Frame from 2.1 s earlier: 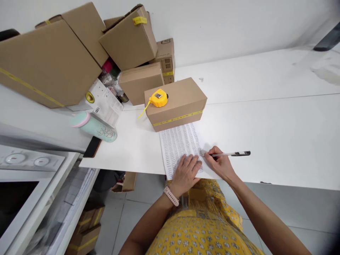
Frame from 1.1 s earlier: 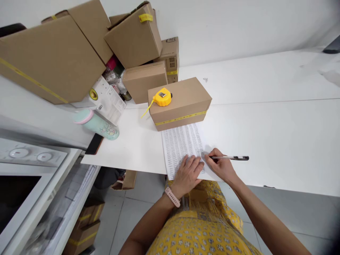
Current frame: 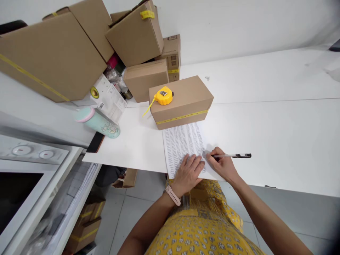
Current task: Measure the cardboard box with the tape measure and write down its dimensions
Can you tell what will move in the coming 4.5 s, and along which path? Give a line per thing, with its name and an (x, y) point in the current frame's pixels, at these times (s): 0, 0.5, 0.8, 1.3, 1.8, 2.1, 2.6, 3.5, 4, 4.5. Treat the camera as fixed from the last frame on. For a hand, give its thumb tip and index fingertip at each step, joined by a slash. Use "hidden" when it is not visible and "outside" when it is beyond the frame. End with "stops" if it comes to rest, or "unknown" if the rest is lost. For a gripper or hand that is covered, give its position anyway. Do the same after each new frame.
black and clear pen: (231, 156) (231, 156) (231, 156) (231, 155) (232, 156) (232, 155) (232, 155) (233, 156) (232, 156) (222, 161)
left hand: (204, 177)/(204, 162) (203, 176)/(204, 162) (203, 177)/(204, 163) (203, 177)/(204, 162) (204, 177)/(204, 162) (203, 176)/(204, 163) (204, 176)/(204, 163) (203, 177)/(204, 162) (203, 177)/(204, 163) (203, 170)/(199, 155)
right hand: (206, 154)/(212, 159) (206, 154)/(212, 159) (205, 154)/(212, 159) (206, 154)/(213, 159) (207, 153)/(213, 159) (207, 154)/(213, 159) (208, 154)/(213, 158) (208, 153)/(214, 158) (207, 153)/(214, 158) (222, 151)/(212, 142)

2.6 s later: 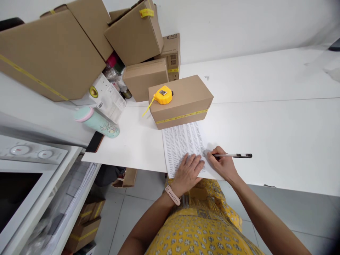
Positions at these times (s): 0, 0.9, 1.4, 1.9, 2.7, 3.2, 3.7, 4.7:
yellow tape measure: (164, 95) (164, 95) (164, 95) (164, 95) (163, 94) (185, 133) (168, 121) (141, 100)
black and clear pen: (232, 155) (232, 156) (231, 155) (222, 161) (215, 160) stops
left hand: (203, 176)/(203, 162) (203, 176)/(204, 162) (203, 176)/(204, 162) (203, 170)/(198, 154) (171, 98)/(160, 89) (184, 143)/(186, 123) (166, 124)/(165, 113) (139, 93)/(141, 95)
right hand: (207, 153)/(213, 158) (208, 153)/(213, 157) (207, 153)/(213, 158) (222, 151)/(211, 142) (224, 149)/(212, 140) (212, 132)/(201, 131) (221, 91)/(218, 101) (201, 86)/(204, 90)

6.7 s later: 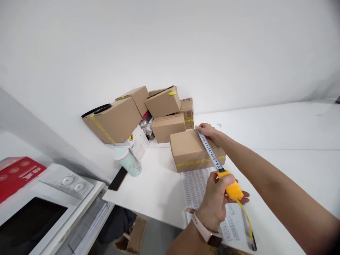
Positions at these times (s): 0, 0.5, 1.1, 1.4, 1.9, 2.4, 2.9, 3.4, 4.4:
cardboard box with yellow tape stripe: (195, 150) (195, 150) (195, 150) (195, 150) (199, 148) (204, 156) stops
yellow tape measure: (231, 186) (224, 172) (226, 172) (219, 176) (175, 172) (172, 170) (225, 192) (240, 203) (243, 217)
left hand: (235, 177)/(227, 176) (228, 162)/(222, 163) (230, 163)/(223, 164) (225, 171)/(216, 169) (179, 169)/(174, 165) (178, 166)/(175, 160) (230, 179)/(227, 180) (244, 190)/(237, 188) (263, 226)/(237, 200)

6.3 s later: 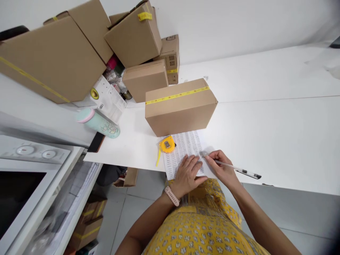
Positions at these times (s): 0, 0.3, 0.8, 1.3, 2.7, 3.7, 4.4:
black and clear pen: (232, 167) (229, 164) (227, 164) (227, 163) (229, 163) (228, 158) (228, 157)

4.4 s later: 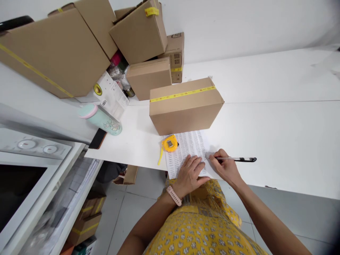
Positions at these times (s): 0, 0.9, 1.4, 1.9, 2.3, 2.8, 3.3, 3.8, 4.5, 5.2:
cardboard box with yellow tape stripe: (186, 107) (186, 107) (186, 107) (186, 107) (186, 107) (186, 107) (186, 107) (186, 107) (192, 124) (192, 123)
yellow tape measure: (171, 144) (171, 144) (171, 144) (171, 144) (171, 143) (185, 151) (173, 151) (152, 132) (148, 118) (140, 113)
black and clear pen: (234, 159) (235, 158) (236, 159) (239, 159) (223, 159) (229, 163) stops
left hand: (211, 179)/(206, 165) (210, 178)/(206, 165) (211, 178)/(205, 165) (210, 178)/(206, 165) (178, 154)/(176, 145) (188, 159)/(180, 140) (177, 162)/(170, 136) (154, 136)/(154, 125) (149, 110)/(152, 112) (141, 105)/(144, 109)
right hand: (209, 155)/(215, 161) (208, 155)/(215, 161) (209, 155)/(216, 161) (212, 154)/(216, 158) (225, 150)/(216, 143) (208, 148)/(200, 147) (216, 142)/(216, 143) (225, 114)/(223, 118) (224, 101)/(225, 106) (219, 106)/(219, 106)

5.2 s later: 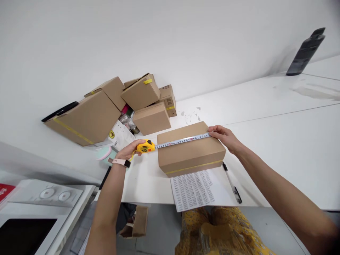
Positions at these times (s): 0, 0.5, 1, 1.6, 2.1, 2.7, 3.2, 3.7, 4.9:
cardboard box with yellow tape stripe: (191, 149) (191, 149) (191, 149) (191, 149) (191, 149) (191, 149) (188, 155) (181, 156) (181, 156)
yellow tape measure: (147, 147) (146, 149) (148, 155) (221, 185) (229, 198) (164, 193) (150, 167) (205, 212) (221, 230)
left hand: (147, 142)/(150, 144) (145, 144)/(148, 147) (147, 151)/(152, 153) (217, 177)/(216, 174) (226, 187)/(223, 181) (169, 192)/(160, 180) (146, 166)/(147, 157) (201, 202)/(202, 194) (216, 223)/(214, 208)
right hand: (208, 133)/(209, 132) (207, 133)/(209, 132) (210, 128)/(215, 130) (184, 123)/(188, 124) (187, 129)/(189, 129) (223, 137)/(217, 142) (207, 137)/(205, 125) (193, 119)/(189, 119) (184, 128)/(189, 130)

